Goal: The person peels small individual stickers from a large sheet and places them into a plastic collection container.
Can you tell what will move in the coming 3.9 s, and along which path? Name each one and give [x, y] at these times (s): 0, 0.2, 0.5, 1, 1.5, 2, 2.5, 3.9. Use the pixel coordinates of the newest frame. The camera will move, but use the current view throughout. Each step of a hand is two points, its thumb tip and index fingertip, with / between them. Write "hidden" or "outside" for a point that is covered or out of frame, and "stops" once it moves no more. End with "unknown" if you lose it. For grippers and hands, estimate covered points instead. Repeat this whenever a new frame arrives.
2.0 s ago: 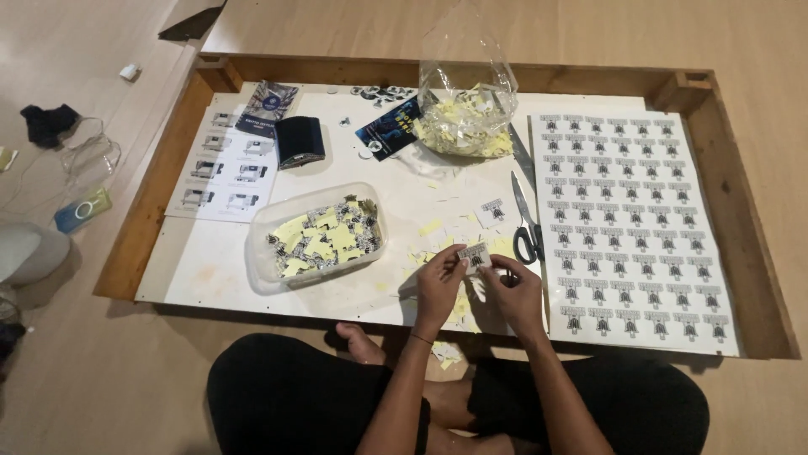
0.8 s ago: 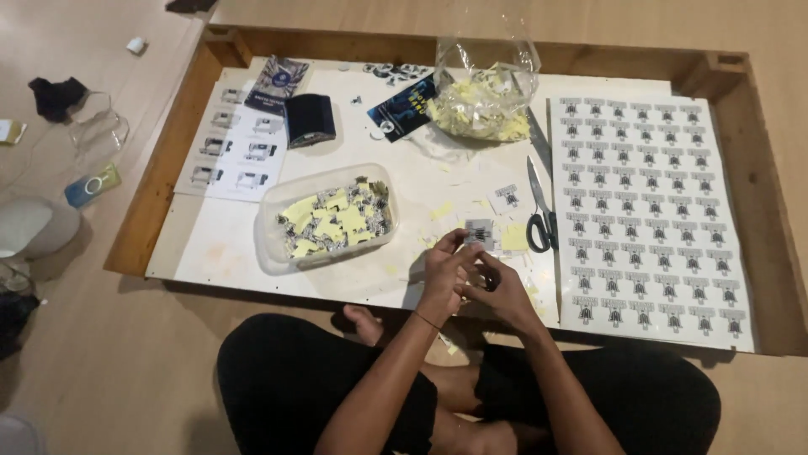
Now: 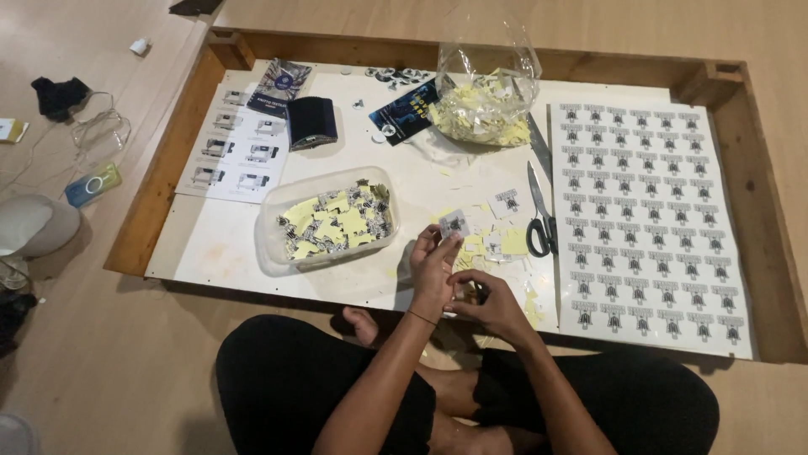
small printed sticker: [453, 226] [454, 227] [474, 236] [481, 239] [473, 233] [476, 234] [482, 238] [473, 236]
small black thread snips: [475, 292] [489, 285] [511, 263] [507, 264] [491, 261] stops
left hand: [454, 236]/[439, 228] [457, 236]/[446, 223] [467, 239]/[464, 229] [473, 243]/[464, 237] [462, 243]/[457, 234] [463, 245]/[459, 236] [469, 247]/[464, 239] [461, 247]/[465, 239]
right hand: [449, 313]/[450, 286] [464, 293]/[463, 285] [517, 254]/[498, 247] [519, 250]/[498, 255] [500, 260]/[480, 260] [492, 265]/[477, 271] [490, 264]/[479, 281] [494, 259]/[484, 284]

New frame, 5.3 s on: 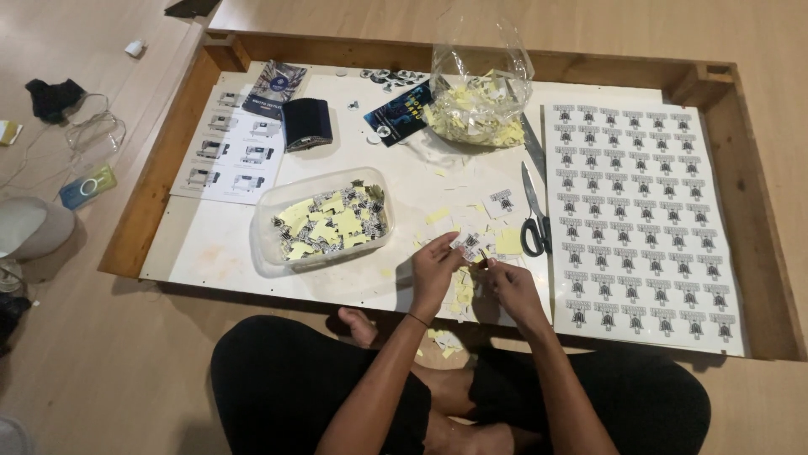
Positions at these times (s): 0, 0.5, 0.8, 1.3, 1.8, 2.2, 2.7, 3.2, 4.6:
left hand: [460, 248]/[456, 234] [462, 249]/[454, 236] [464, 250]/[456, 238] [462, 250]/[454, 233] [473, 257]/[468, 240] [473, 255]/[469, 239] [473, 256]/[470, 240] [475, 259]/[470, 242] [474, 251]/[471, 241]

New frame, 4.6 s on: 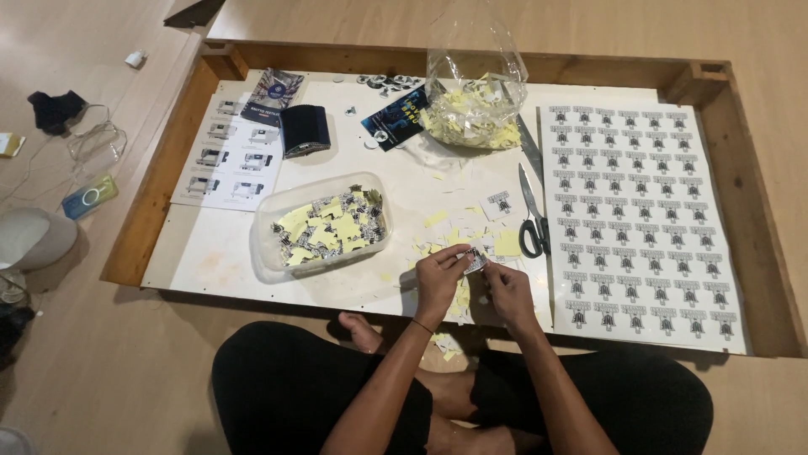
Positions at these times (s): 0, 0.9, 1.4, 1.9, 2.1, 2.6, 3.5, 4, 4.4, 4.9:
small printed sticker: [472, 260] [472, 264] [476, 266] [477, 266] [477, 264] [478, 270] [469, 256] [454, 248] [459, 249] [460, 251]
right hand: [486, 263]/[483, 290] [487, 264]/[483, 290] [489, 266]/[480, 288] [491, 267]/[477, 282] [491, 267]/[475, 279] [492, 270]/[476, 275] [483, 266]/[482, 269] [483, 260]/[482, 294] stops

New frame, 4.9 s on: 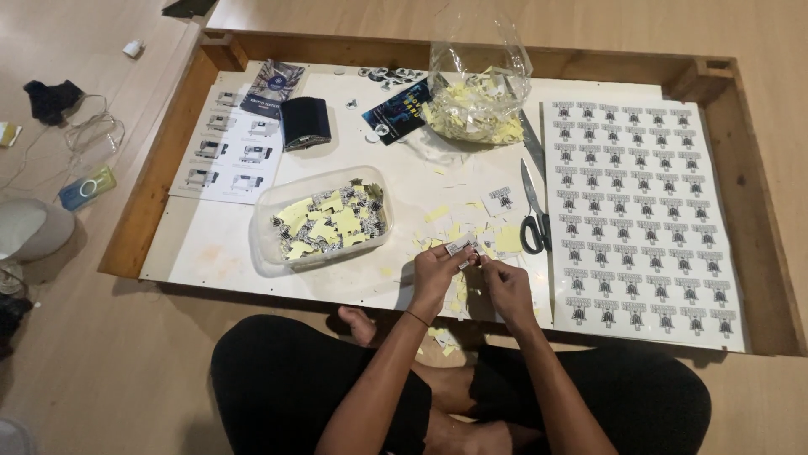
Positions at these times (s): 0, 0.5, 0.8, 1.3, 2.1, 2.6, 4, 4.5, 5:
small printed sticker: [462, 246] [462, 247] [475, 250] [466, 238] [469, 240] [470, 240] [469, 242] [476, 246] [488, 247]
small black thread snips: [481, 259] [484, 261] [499, 258] [483, 261] [479, 262] [480, 262] [480, 261] [508, 258] [512, 257]
right hand: [484, 257]/[487, 292] [483, 257]/[485, 292] [488, 263]/[486, 261] [491, 258]/[479, 277] [483, 259]/[477, 289] [481, 255]/[475, 288] [482, 257]/[487, 292] [492, 256]/[493, 254] [493, 257]/[493, 259]

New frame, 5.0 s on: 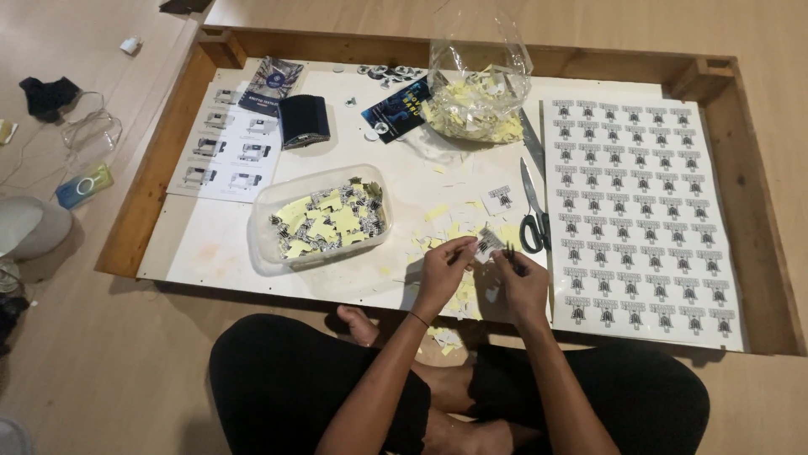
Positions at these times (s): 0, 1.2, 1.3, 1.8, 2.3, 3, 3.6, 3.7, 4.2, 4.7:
small printed sticker: [487, 246] [486, 237] [486, 237] [486, 239] [480, 234] [483, 248] [471, 238] stops
small black thread snips: [511, 257] [485, 259] [485, 259] [484, 259] [490, 257] [507, 254] [487, 257] stops
right hand: [493, 257]/[492, 259] [486, 251]/[490, 288] [485, 251]/[489, 289] [486, 253]/[489, 291] [498, 249]/[485, 262] [490, 254]/[490, 258] [497, 250]/[488, 282] [496, 251]/[486, 283] [492, 252]/[487, 288] [489, 252]/[482, 282]

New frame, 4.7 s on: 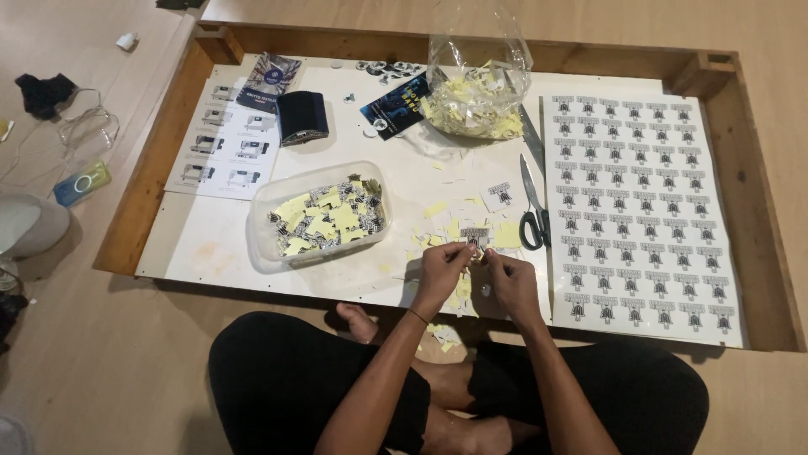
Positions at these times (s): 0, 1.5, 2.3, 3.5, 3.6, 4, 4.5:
small printed sticker: [475, 239] [469, 244] [470, 248] [471, 248] [471, 247] [476, 255] [470, 236]
right hand: [489, 251]/[482, 281] [485, 255]/[481, 287] [483, 258]/[479, 288] [483, 257]/[476, 281] [483, 257]/[475, 280] [486, 268]/[483, 264] [495, 252]/[479, 269]

